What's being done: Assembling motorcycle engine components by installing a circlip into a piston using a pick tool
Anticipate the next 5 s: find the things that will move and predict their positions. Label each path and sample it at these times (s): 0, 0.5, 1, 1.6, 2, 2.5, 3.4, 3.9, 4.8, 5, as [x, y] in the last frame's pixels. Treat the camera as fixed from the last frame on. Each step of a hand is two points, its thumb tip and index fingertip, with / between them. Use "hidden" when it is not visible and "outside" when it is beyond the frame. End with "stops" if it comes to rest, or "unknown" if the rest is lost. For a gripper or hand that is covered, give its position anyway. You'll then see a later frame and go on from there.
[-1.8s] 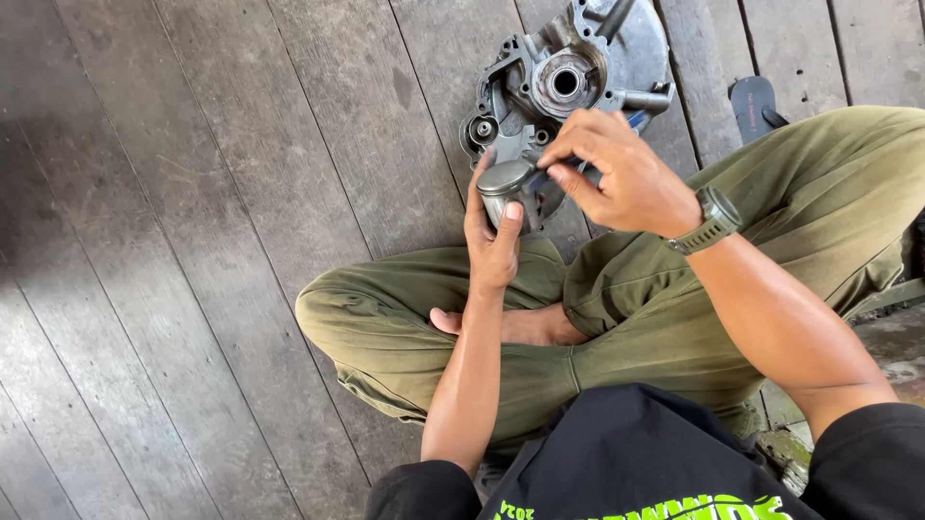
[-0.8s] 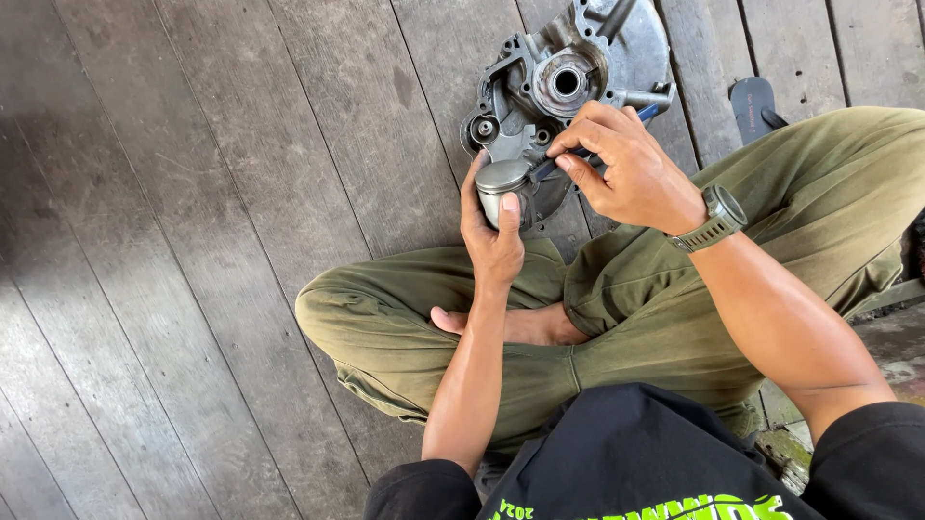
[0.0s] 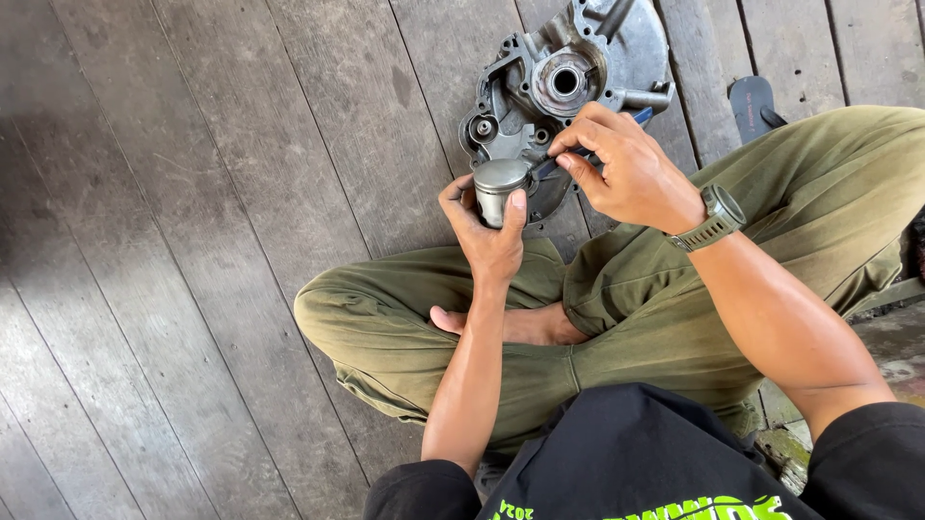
blue-handled brush tool: [588, 143] [581, 156] [582, 157] [583, 152] [582, 156] [580, 159] [577, 167] [578, 163] [588, 153] [579, 173]
left hand: [522, 196]/[473, 178] [512, 189]/[471, 176] [518, 189]/[471, 176] [507, 191]/[477, 177] [520, 193]/[475, 176] [519, 191]/[476, 182] [498, 194]/[483, 184] [476, 198]/[482, 172] [475, 195]/[490, 161] [482, 191]/[493, 160]
right hand: [563, 161]/[559, 157] [557, 169]/[553, 163] [553, 171]/[553, 167] [558, 161]/[554, 156] [554, 167]/[554, 162] [553, 171]/[550, 167] [546, 176]/[543, 173] [547, 170]/[544, 167] [564, 160]/[558, 155] [545, 174]/[542, 173]

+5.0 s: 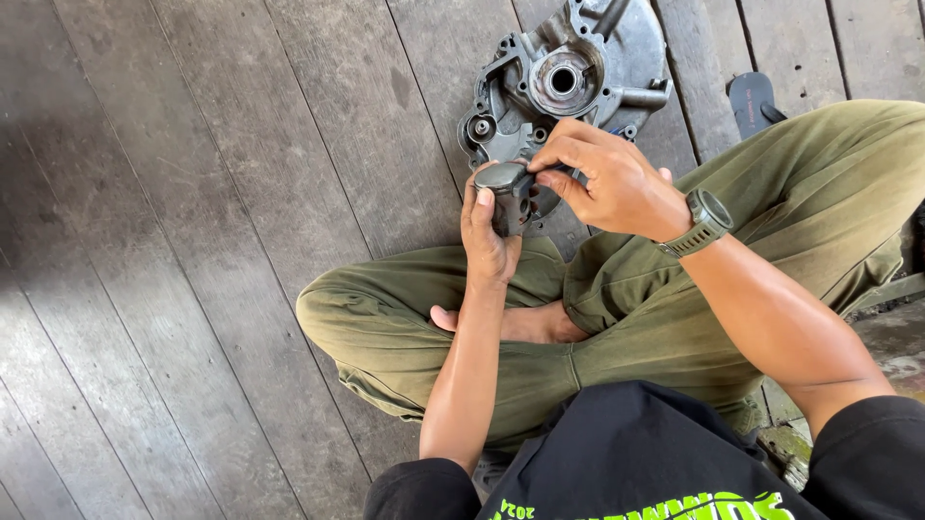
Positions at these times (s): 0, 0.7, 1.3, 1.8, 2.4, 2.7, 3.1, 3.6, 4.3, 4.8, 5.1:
blue-handled brush tool: [574, 172] [567, 148] [572, 149] [578, 155] [577, 156] [578, 160] [579, 160] [577, 160] [561, 160] stops
left hand: [478, 191]/[489, 159] [478, 195]/[492, 164] [468, 196]/[489, 179] [470, 203]/[483, 173] [471, 208]/[502, 156] [475, 209]/[498, 156] [474, 209]/[505, 154] [478, 212]/[509, 156] [479, 213]/[501, 158] [477, 215]/[496, 156] [488, 221]/[494, 157]
right hand: [540, 174]/[537, 172] [532, 172]/[537, 140] [548, 161]/[545, 137] [563, 161]/[534, 138] [559, 163]/[539, 154] [559, 166]/[540, 160] [560, 164]/[544, 158] [560, 163]/[544, 161] [541, 181]/[534, 184] [547, 171]/[540, 174] [551, 166]/[542, 172]

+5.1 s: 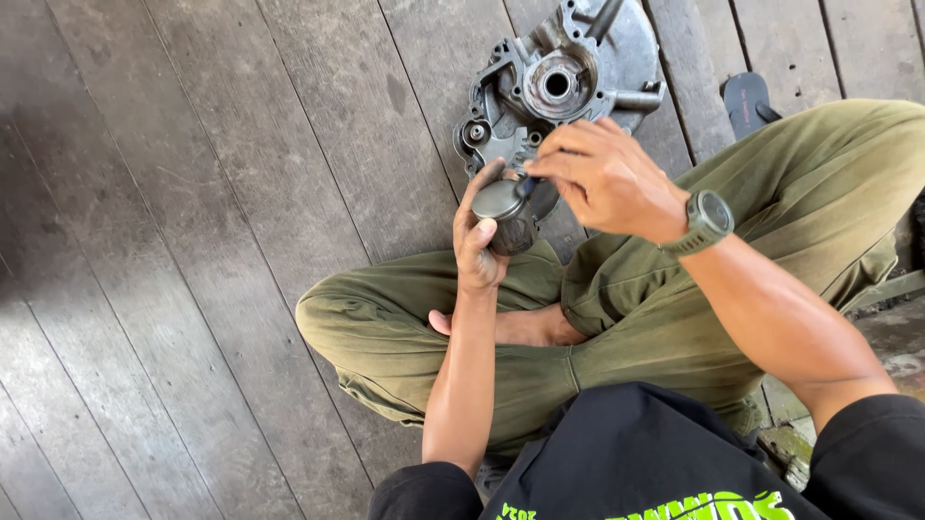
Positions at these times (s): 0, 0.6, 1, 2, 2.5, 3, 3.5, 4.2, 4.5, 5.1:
silver metal piston: [504, 215] [507, 235] [527, 250] [515, 243] [514, 238] [515, 235] [518, 229] stops
blue-handled brush tool: [555, 163] [602, 147] [593, 182] [589, 181] [592, 170] [569, 190] [574, 170] [575, 162] [575, 158] [570, 173]
left hand: [487, 226]/[492, 163] [516, 259]/[498, 187] [573, 263]/[527, 215] [547, 237]/[510, 210] [545, 232]/[510, 203] [551, 238]/[515, 202] [556, 232]/[514, 193] stops
right hand: [548, 170]/[540, 177] [578, 182]/[564, 192] [574, 199]/[566, 203] [588, 211]/[559, 225] [577, 189]/[563, 204] [558, 215]/[539, 227] [570, 196]/[538, 204] [547, 209]/[550, 212] [546, 204]/[552, 210] [543, 222]/[548, 229]

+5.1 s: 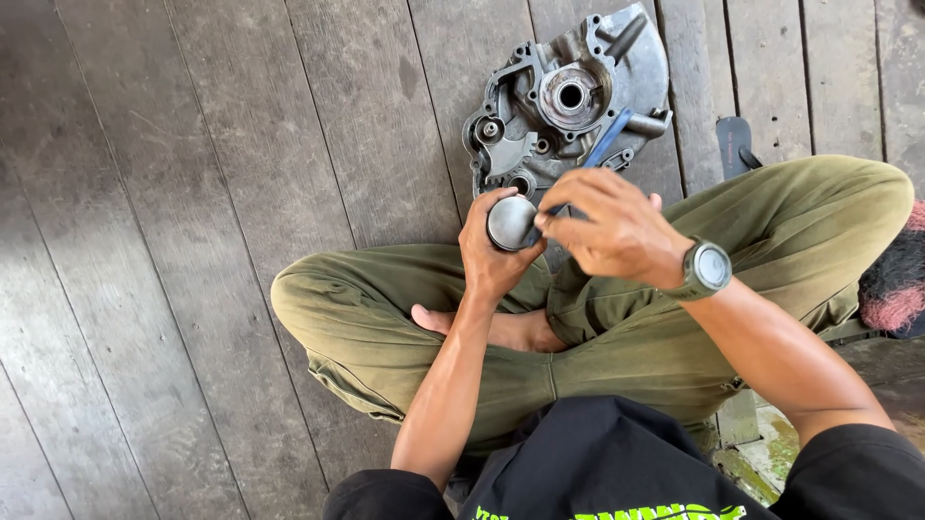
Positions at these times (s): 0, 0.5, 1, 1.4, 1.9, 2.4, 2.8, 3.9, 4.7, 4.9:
silver metal piston: [513, 224] [514, 225] [513, 225] [518, 226] [516, 228] [529, 228] [548, 223] [548, 213] stops
blue-handled brush tool: [581, 175] [578, 181] [580, 175] [590, 166] [582, 184] [605, 188] [630, 185] [619, 182] [629, 168] [622, 171]
left hand: [544, 233]/[514, 190] [549, 232]/[517, 192] [547, 232]/[516, 191] [550, 232]/[519, 192] [557, 246]/[525, 197] [569, 249]/[540, 197] [581, 237]/[558, 189] [585, 233]/[555, 181] stops
right hand: [548, 220]/[552, 228] [543, 235]/[548, 235] [544, 230]/[553, 232] [554, 220]/[552, 217] [539, 248]/[542, 242] [558, 251]/[567, 247] [588, 229]/[590, 223] [570, 236]/[573, 230] [579, 218]/[580, 214] [571, 225]/[575, 225]

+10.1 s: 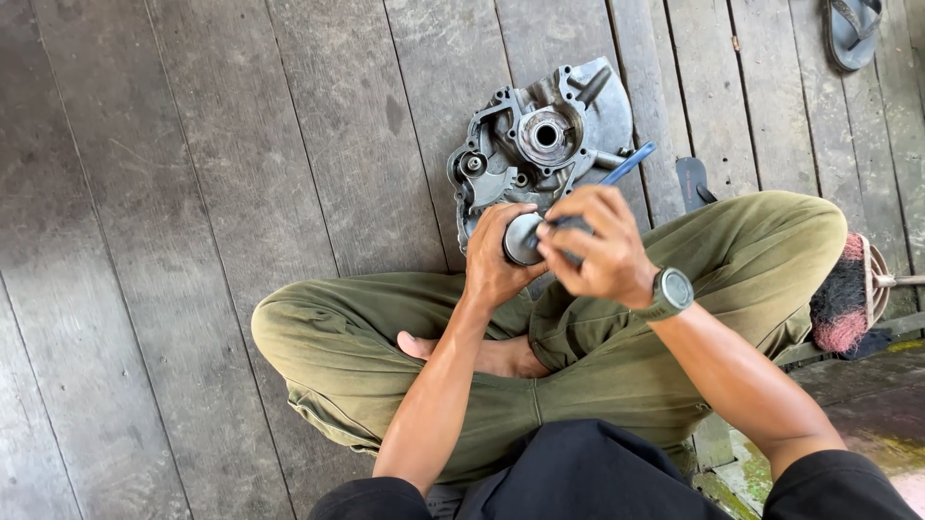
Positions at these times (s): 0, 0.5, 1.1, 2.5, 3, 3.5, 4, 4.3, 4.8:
blue-handled brush tool: [593, 191] [583, 198] [582, 203] [582, 204] [595, 185] [580, 206] [593, 189] [583, 201] [592, 192]
right hand: [540, 238]/[544, 236] [535, 249]/[537, 246] [537, 255]/[535, 251] [535, 257]/[532, 252] [549, 225]/[547, 219] [534, 257]/[531, 252] [543, 235]/[541, 224] [535, 251]/[533, 242] [543, 240]/[541, 232]

